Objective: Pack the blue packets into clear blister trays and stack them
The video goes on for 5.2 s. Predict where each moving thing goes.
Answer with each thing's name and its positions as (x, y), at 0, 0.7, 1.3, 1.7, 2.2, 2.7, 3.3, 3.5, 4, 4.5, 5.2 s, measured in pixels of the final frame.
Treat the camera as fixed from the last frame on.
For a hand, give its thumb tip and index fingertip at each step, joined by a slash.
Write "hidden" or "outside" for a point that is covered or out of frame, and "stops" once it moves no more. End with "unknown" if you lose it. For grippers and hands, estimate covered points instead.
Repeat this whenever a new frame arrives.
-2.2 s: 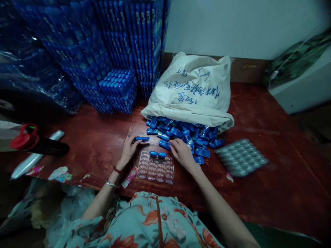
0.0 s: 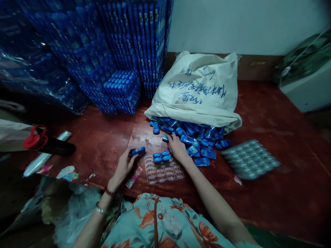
clear blister tray: (164, 168) (164, 168) (164, 168) (164, 168) (164, 168) (164, 168) (161, 161) (162, 160) stops
blue packet: (138, 152) (155, 163) (156, 161) (155, 155) stops
blue packet: (166, 138) (178, 168) (164, 164) (164, 159) stops
blue packet: hidden hidden hidden (156, 128) (138, 150) (151, 171) (156, 159) stops
blue packet: hidden hidden hidden (184, 149) (168, 171) (162, 171) (163, 162) stops
blue packet: hidden hidden hidden hidden hidden hidden hidden (200, 167) (208, 177) (162, 168) (160, 169)
left hand: (137, 155)/(137, 151) (150, 168)/(155, 168) (147, 166)/(157, 159) (159, 128)/(156, 121) (140, 152)/(139, 150) (142, 176)/(147, 170) (154, 164)/(160, 159) (162, 165)/(162, 155) (185, 163)/(196, 155) (146, 166)/(148, 164) (150, 172)/(157, 170)
right hand: (169, 143)/(166, 136) (184, 170)/(181, 163) (165, 168)/(160, 162) (189, 150)/(182, 146) (172, 176)/(169, 170) (165, 173)/(160, 170) (178, 170)/(175, 159) (192, 168)/(201, 163) (211, 181)/(210, 176) (166, 172)/(162, 168) (160, 172)/(159, 172)

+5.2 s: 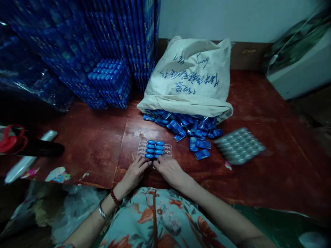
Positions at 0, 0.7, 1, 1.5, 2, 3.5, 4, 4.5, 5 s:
blue packet: hidden hidden hidden (185, 154) (181, 151) (148, 165) stops
blue packet: hidden hidden (192, 144) (197, 157) (202, 157) (156, 165) stops
blue packet: hidden hidden hidden hidden hidden (170, 137) (170, 137) (175, 135) (149, 125)
blue packet: hidden hidden hidden (181, 143) (181, 143) (181, 143) (181, 143) (180, 148) (175, 147)
left hand: (146, 165)/(153, 163) (146, 147)/(151, 143) (182, 143)/(185, 137) (186, 163)/(190, 157) (186, 162)/(191, 156) (140, 171)/(148, 164) (144, 169)/(152, 164) (172, 137)/(171, 135) (153, 128)/(153, 124)
right hand: (157, 164)/(155, 165) (182, 156)/(178, 151) (190, 146)/(197, 145) (196, 159)/(201, 156) (202, 159)/(203, 155) (162, 168)/(155, 161) (172, 157)/(167, 150) (179, 148)/(181, 145) (177, 148)/(176, 143)

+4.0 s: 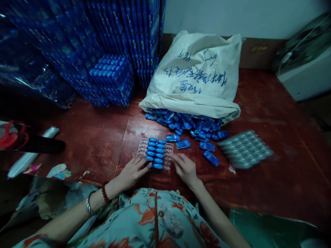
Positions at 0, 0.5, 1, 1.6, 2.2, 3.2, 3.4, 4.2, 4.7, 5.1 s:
blue packet: (173, 138) (177, 136) (151, 125) (142, 140) (144, 136) (143, 139) stops
blue packet: (183, 144) (183, 149) (178, 148) (169, 144) stops
blue packet: hidden hidden hidden hidden hidden (147, 121) (132, 131) (142, 141) (143, 150) (143, 148)
blue packet: hidden hidden hidden (159, 130) (159, 130) (169, 135) (182, 144) (170, 139) (170, 145) (170, 147)
left hand: (145, 170)/(153, 165) (174, 138)/(173, 136) (155, 128)/(155, 124) (139, 141)/(143, 136) (141, 134)/(144, 136) (147, 123)/(148, 118) (129, 134)/(131, 128) (139, 149)/(144, 145) (139, 157)/(143, 153) (137, 148)/(141, 147)
right hand: (174, 158)/(169, 151) (181, 150)/(183, 146) (180, 150)/(178, 144) (176, 145)/(169, 140) (175, 146)/(167, 142) (172, 137)/(171, 133) (185, 146)/(184, 145) (173, 146)/(168, 144) (170, 149)/(168, 145) (171, 149)/(166, 146)

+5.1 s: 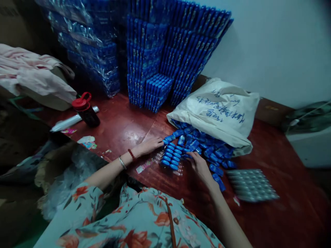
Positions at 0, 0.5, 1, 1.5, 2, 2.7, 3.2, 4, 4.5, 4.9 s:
blue packet: hidden hidden (168, 133) (154, 144) (163, 148) stops
blue packet: hidden hidden hidden (185, 140) (202, 144) (190, 154) (190, 157) stops
blue packet: hidden hidden hidden hidden (173, 139) (173, 139) (170, 135) (161, 151) stops
blue packet: hidden hidden hidden hidden hidden hidden (195, 158) (186, 160) (187, 159) (186, 163)
left hand: (159, 146)/(163, 146) (168, 141)/(169, 142) (170, 137)/(168, 134) (153, 145)/(151, 143) (160, 149)/(162, 152) (166, 134)/(164, 136) (170, 136)/(167, 135) (158, 154)/(162, 153) (160, 152)/(162, 155) (160, 153)/(163, 156)
right hand: (189, 157)/(185, 153) (186, 157)/(183, 152) (182, 136)/(183, 136) (184, 143)/(184, 140) (203, 148)/(200, 144) (186, 163)/(179, 160) (191, 161)/(193, 156) (188, 172)/(182, 164) (182, 170)/(178, 161) (192, 158)/(188, 149)

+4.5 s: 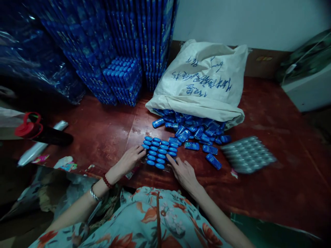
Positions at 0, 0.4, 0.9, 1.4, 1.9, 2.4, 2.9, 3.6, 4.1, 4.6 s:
blue packet: (158, 123) (158, 123) (158, 123) (124, 147) (142, 159) (142, 155) stops
blue packet: hidden (180, 139) (182, 150) (181, 171) (169, 166) stops
blue packet: hidden hidden hidden (194, 147) (194, 147) (194, 147) (196, 147) (187, 182) (133, 164) (142, 160)
blue packet: (214, 161) (214, 161) (214, 161) (214, 161) (214, 161) (214, 161) (213, 160) (198, 176) (167, 174) (169, 170)
left hand: (142, 154)/(147, 156) (143, 155)/(148, 155) (157, 126)/(155, 120) (121, 146)/(121, 143) (137, 165)/(143, 158) (138, 159)/(147, 156) (196, 161)/(201, 154) (186, 188)/(191, 179) (132, 166)/(133, 163) (139, 163)/(146, 161)
right hand: (172, 164)/(167, 155) (181, 147)/(175, 138) (181, 151)/(181, 149) (182, 171)/(182, 165) (175, 169)/(168, 165) (168, 170)/(165, 168) (212, 162)/(214, 157) (199, 178)/(196, 169) (177, 179)/(168, 172) (176, 175)/(167, 172)

